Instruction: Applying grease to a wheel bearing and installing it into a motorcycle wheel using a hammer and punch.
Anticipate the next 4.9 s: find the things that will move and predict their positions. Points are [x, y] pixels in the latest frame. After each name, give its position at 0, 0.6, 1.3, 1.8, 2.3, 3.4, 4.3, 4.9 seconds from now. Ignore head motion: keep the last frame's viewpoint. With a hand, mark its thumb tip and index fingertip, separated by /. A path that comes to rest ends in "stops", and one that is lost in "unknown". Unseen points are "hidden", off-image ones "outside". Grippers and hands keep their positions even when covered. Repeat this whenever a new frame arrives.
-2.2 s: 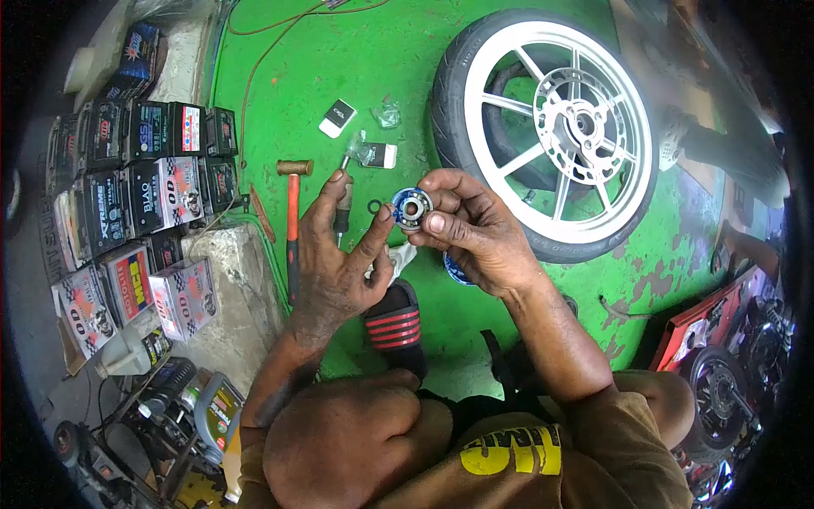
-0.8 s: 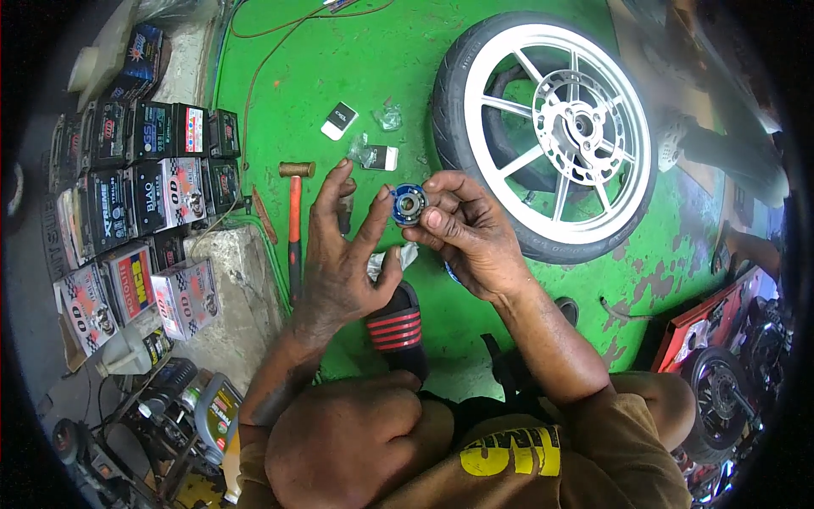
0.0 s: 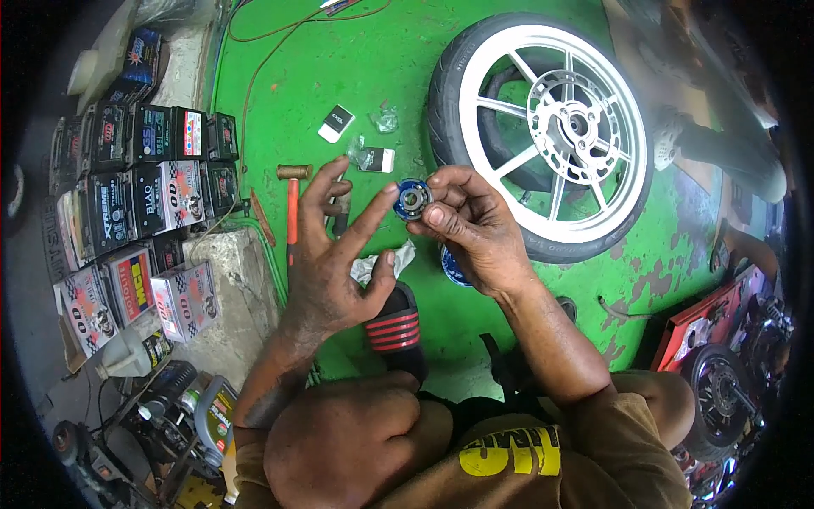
small metal wheel bearing: [411, 200] [412, 201] [414, 200] [395, 218] [403, 233] [410, 228] [416, 207] [420, 202]
left hand: [382, 254]/[392, 188] [374, 248]/[396, 190] [373, 248]/[402, 189] [399, 245]/[355, 171] [385, 257]/[372, 166] [341, 282]/[316, 176] [391, 278]/[394, 194] [362, 248]/[381, 182]
right hand: [432, 211]/[429, 180] [431, 212]/[428, 181] [435, 212]/[431, 181] [417, 230]/[414, 192] [438, 225]/[415, 205] [437, 219]/[414, 198] [435, 221]/[421, 178] [436, 217]/[426, 174]

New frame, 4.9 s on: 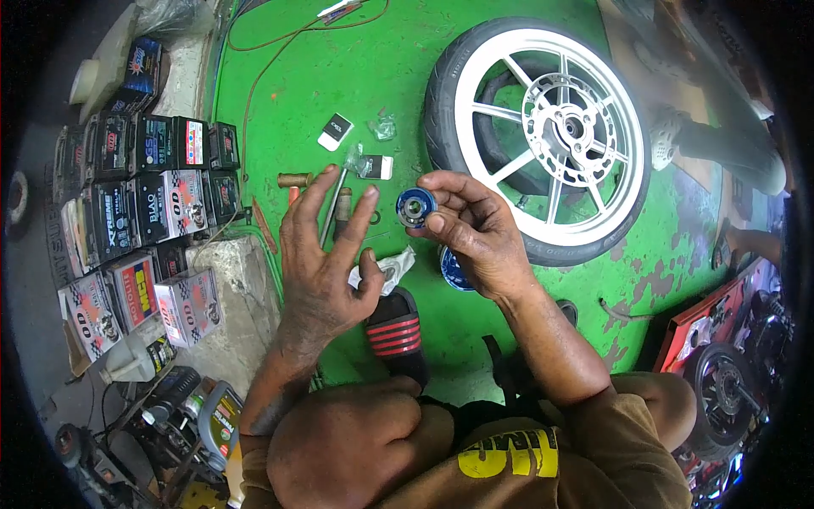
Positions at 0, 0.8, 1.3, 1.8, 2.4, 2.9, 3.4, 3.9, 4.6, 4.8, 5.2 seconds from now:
small metal wheel bearing: [416, 209] [410, 209] [503, 152] [518, 167] [510, 180] [444, 206] [436, 196] [441, 204] [444, 200] [444, 196] [448, 191]
left hand: [360, 254]/[377, 190] [377, 257]/[395, 188] [444, 294]/[454, 261] [479, 301]/[449, 261] [427, 291]/[425, 233] [418, 272]/[421, 194] [412, 256]/[422, 180] [400, 241]/[418, 161] [390, 255]/[430, 202] [397, 269]/[426, 200] [397, 252]/[429, 194]
right hand: [432, 223]/[421, 181] [430, 222]/[416, 183] [526, 164]/[507, 127] [544, 180]/[520, 143] [535, 198]/[516, 147] [455, 235]/[463, 176] [444, 230]/[457, 173] [462, 222]/[451, 174] [466, 216]/[452, 171] [463, 212]/[454, 170] [465, 208]/[458, 166]

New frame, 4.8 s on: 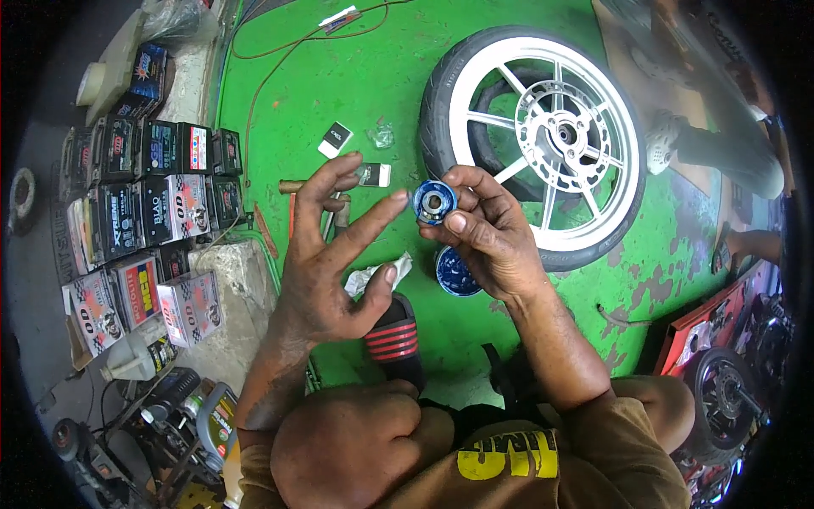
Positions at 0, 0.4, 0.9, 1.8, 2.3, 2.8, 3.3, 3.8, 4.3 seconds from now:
small metal wheel bearing: [434, 202] [437, 198] [422, 224] [424, 206] [429, 201] [416, 215] [413, 232] [419, 223] [417, 220]
left hand: [389, 272]/[414, 206] [390, 257]/[419, 201] [390, 260]/[419, 189] [403, 268]/[410, 191] [389, 272]/[406, 202] [407, 254]/[374, 172] [394, 259]/[381, 173] [371, 268]/[401, 227] [371, 266]/[403, 210]
right hand: [452, 217]/[443, 178] [453, 214]/[447, 173] [442, 241]/[431, 195] [442, 226]/[443, 185] [442, 225]/[448, 185] [432, 237]/[436, 195] [443, 240]/[424, 206] [435, 239]/[416, 194] [428, 238]/[414, 191]

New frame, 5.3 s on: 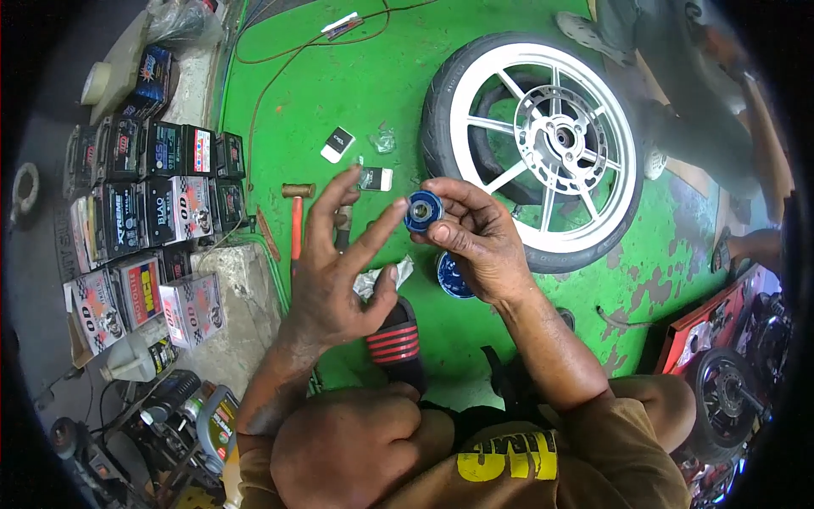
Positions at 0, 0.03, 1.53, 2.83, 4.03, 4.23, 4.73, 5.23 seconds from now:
small metal wheel bearing: [422, 211] [424, 209] [402, 243] [417, 233] [428, 212] [427, 214] stops
white rag: [374, 280] [374, 280] [374, 280] [388, 273] [373, 253] [376, 259] stops
left hand: [386, 272]/[410, 208] [389, 273]/[414, 212] [396, 254]/[405, 203] [380, 293]/[377, 281] [368, 244]/[362, 228] [371, 227]/[369, 216] [374, 236]/[374, 222] [371, 244]/[371, 224]
right hand: [433, 231]/[424, 185] [433, 231]/[424, 184] [414, 251]/[402, 215] [429, 256]/[412, 217] [432, 239]/[433, 174] [432, 243]/[433, 175] [430, 245]/[431, 180] [426, 247]/[427, 180]

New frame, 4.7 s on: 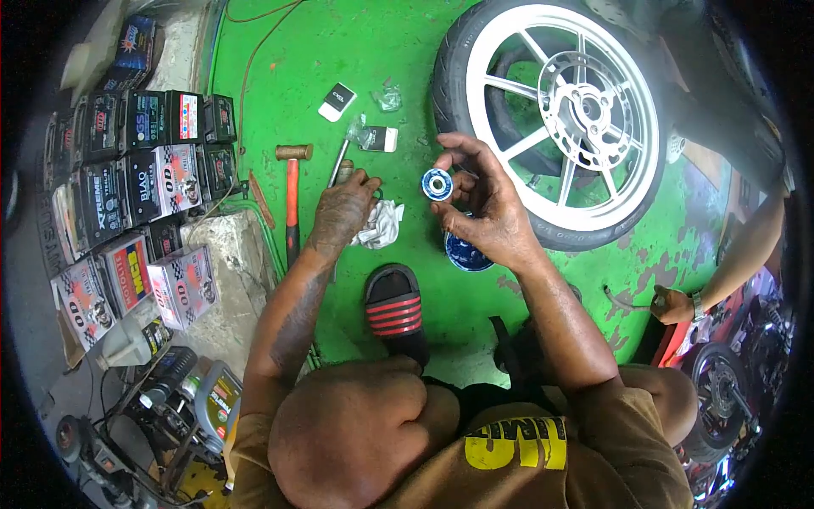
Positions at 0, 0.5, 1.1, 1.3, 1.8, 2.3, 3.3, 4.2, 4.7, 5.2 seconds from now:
small metal wheel bearing: [438, 185] [434, 186] [428, 193] [423, 195] [415, 200] [403, 202] [397, 200] [382, 203] [323, 227] [361, 205]
white rag: [380, 225] [380, 225] [380, 225] [380, 225] [380, 225] [380, 225] [380, 225] [380, 225] [352, 234] [368, 239]
black rubber seal ring: [376, 193] [374, 187] [370, 179] [388, 193] [414, 199] [403, 201] [397, 199] [382, 202] [324, 227] hidden
left hand: [374, 200]/[375, 186] [371, 209]/[370, 187] [369, 186]/[363, 179] [369, 199]/[364, 188] [403, 205]/[399, 195] [396, 204]/[396, 198] [390, 215]/[386, 199] [378, 219]/[373, 210] [319, 236]/[315, 231] [359, 242]/[359, 226]
right hand: [440, 216]/[443, 142] [435, 218]/[438, 143] [433, 223]/[432, 149] [432, 217]/[427, 154] [423, 225]/[414, 164] [414, 234]/[411, 165] [415, 205]/[408, 188] [399, 211]/[390, 195] [375, 235]/[372, 228] [375, 231]/[373, 203]

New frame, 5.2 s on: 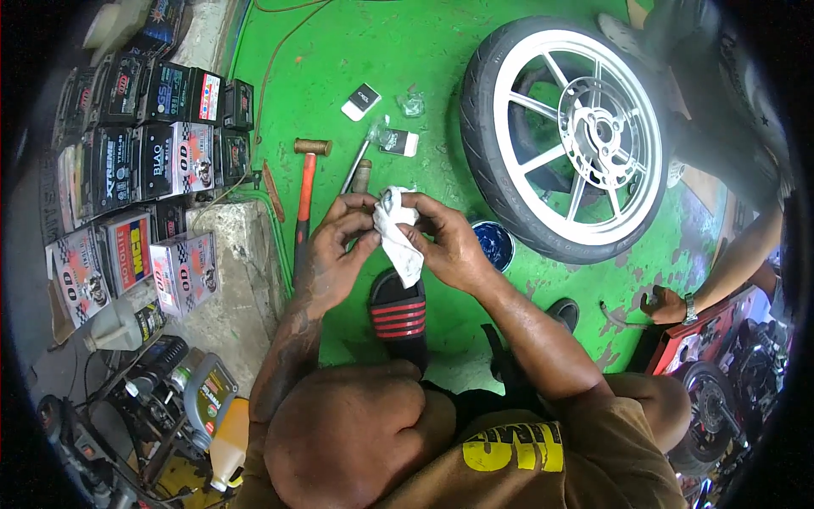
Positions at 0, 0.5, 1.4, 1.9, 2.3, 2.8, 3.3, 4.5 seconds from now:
small metal wheel bearing: [385, 204] hidden hidden [408, 215] [416, 214] [407, 223] [392, 275] [442, 190]
white rag: [398, 235] [407, 209] [417, 204] [421, 213] [418, 215] [433, 217] [416, 274] [415, 249]
left hand: [379, 240]/[381, 225] [386, 202]/[380, 173] [383, 193]/[371, 203] [379, 193]/[362, 214] [384, 218]/[378, 217] [417, 244]/[409, 202] [404, 294]/[396, 260] [387, 215]/[386, 213]
right hand: [397, 231]/[396, 203] [412, 195]/[395, 188] [423, 204]/[410, 198] [426, 212]/[414, 197] [430, 206]/[413, 196] [424, 215]/[413, 206] [405, 278]/[399, 268] [460, 182]/[433, 175]

